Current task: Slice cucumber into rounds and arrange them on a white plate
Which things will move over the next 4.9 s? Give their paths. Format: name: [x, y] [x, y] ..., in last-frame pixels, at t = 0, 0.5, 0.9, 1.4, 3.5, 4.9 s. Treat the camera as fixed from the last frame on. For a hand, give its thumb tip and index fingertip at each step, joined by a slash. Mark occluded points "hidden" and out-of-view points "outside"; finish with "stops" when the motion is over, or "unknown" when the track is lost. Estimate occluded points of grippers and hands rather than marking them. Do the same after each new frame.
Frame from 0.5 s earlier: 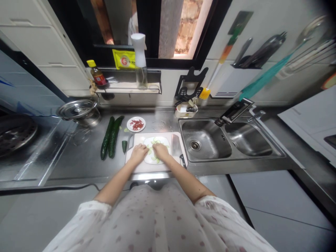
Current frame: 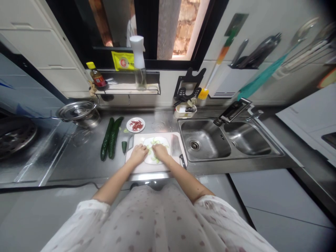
left hand: [147, 153]/[147, 154] [148, 153]/[147, 154] [148, 151]/[147, 153] [148, 152]/[148, 154] [135, 126]/[134, 126] [130, 125]/[130, 127]
right hand: [155, 149]/[154, 150] [155, 150]/[155, 151] [161, 149]/[160, 150] [164, 152]/[163, 154] [168, 154]/[166, 154] [164, 150]/[161, 151]

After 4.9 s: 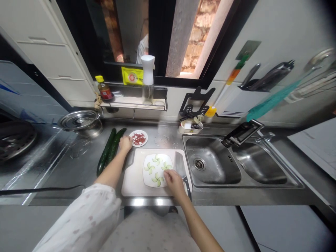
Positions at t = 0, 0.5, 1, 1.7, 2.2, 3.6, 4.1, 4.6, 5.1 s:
small red chili piece: hidden hidden [137, 141] [152, 147] [153, 148] [157, 159] stops
left hand: [131, 138]/[131, 140] [130, 142]/[128, 142] [141, 139]/[140, 141] [150, 146]/[150, 148] [152, 147]/[152, 149] [155, 158]/[154, 159] stops
right hand: [166, 173]/[163, 174] [166, 173]/[163, 174] [164, 165]/[161, 166] [156, 148]/[155, 152] [156, 149]/[154, 150] [160, 158]/[159, 160] stops

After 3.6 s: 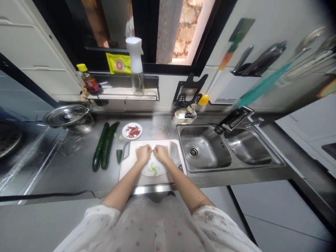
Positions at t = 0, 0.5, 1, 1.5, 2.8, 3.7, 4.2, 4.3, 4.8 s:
small red chili piece: hidden hidden hidden hidden hidden hidden [134, 139] [138, 140] [153, 148]
left hand: [150, 149]/[150, 150] [151, 149]/[150, 150] [152, 149]/[150, 150] [150, 149]/[150, 149] [131, 140]/[130, 139] [127, 135]/[125, 137] [136, 136]/[136, 137] [139, 139]/[139, 139] [154, 148]/[154, 149]
right hand: [155, 149]/[155, 150] [154, 150]/[155, 151] [156, 149]/[156, 149] [156, 149]/[156, 149] [160, 162]/[160, 166] [163, 163]/[161, 166] [162, 163]/[160, 165] [162, 161]/[160, 163] [162, 149]/[160, 150]

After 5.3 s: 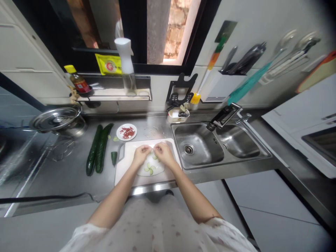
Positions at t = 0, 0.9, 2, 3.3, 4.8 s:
small red chili piece: [152, 149] [158, 155] [158, 156] [157, 156] hidden
left hand: [151, 148]/[151, 149] [153, 154]/[153, 153] [155, 154]/[154, 156] [155, 153]/[155, 155] [130, 139]/[130, 137]
right hand: [155, 149]/[154, 150] [160, 154]/[160, 156] [159, 156]/[160, 157] [159, 155]/[160, 156] [161, 161]/[160, 164]

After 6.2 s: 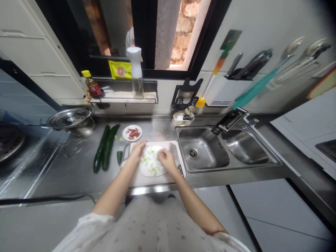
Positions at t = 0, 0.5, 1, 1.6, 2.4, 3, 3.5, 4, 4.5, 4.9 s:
small red chili piece: [145, 142] [152, 146] [152, 150] [156, 160] [153, 169] stops
left hand: [146, 141]/[147, 141] [152, 147]/[152, 146] [150, 151]/[151, 151] [147, 157]/[147, 156] [149, 167]/[150, 167] stops
right hand: [159, 154]/[158, 155] [153, 147]/[152, 149] [154, 152]/[153, 153] [157, 160]/[156, 161] [156, 168]/[156, 170] stops

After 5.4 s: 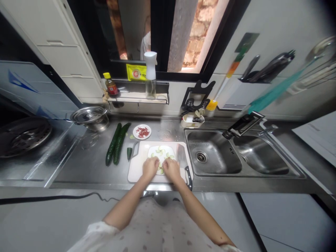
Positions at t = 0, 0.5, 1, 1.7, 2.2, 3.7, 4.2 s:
left hand: [157, 162]/[158, 162] [145, 146]/[145, 146] [140, 136]/[140, 137] [144, 134]/[141, 134] [143, 133]/[141, 133] [154, 145]/[153, 146] [154, 144]/[153, 144]
right hand: [165, 163]/[165, 164] [169, 162]/[168, 165] [171, 163]/[170, 167] [173, 165]/[172, 168] [174, 165]/[173, 168] [157, 144]/[156, 144] [157, 145]/[157, 145]

